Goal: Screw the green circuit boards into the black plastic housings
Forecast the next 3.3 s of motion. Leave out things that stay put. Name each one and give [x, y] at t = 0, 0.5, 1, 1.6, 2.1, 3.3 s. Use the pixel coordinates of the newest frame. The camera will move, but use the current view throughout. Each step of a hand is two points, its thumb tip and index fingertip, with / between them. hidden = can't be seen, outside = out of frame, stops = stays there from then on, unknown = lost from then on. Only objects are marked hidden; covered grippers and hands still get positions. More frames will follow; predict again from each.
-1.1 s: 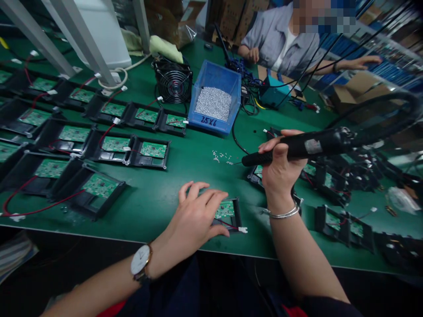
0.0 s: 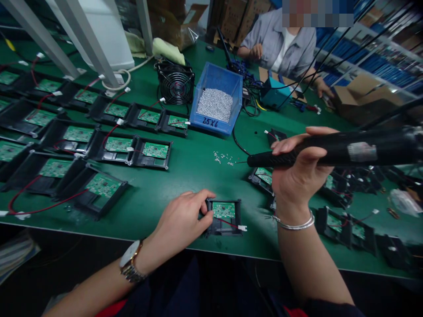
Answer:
black electric screwdriver: [330, 151] [339, 183] [350, 193] [315, 207] [313, 219] [319, 151]
left hand: [209, 209]/[215, 199] [215, 190]/[217, 186] [220, 196]/[217, 199] [216, 216]/[220, 198] [215, 215]/[220, 198] [226, 212]/[218, 185]

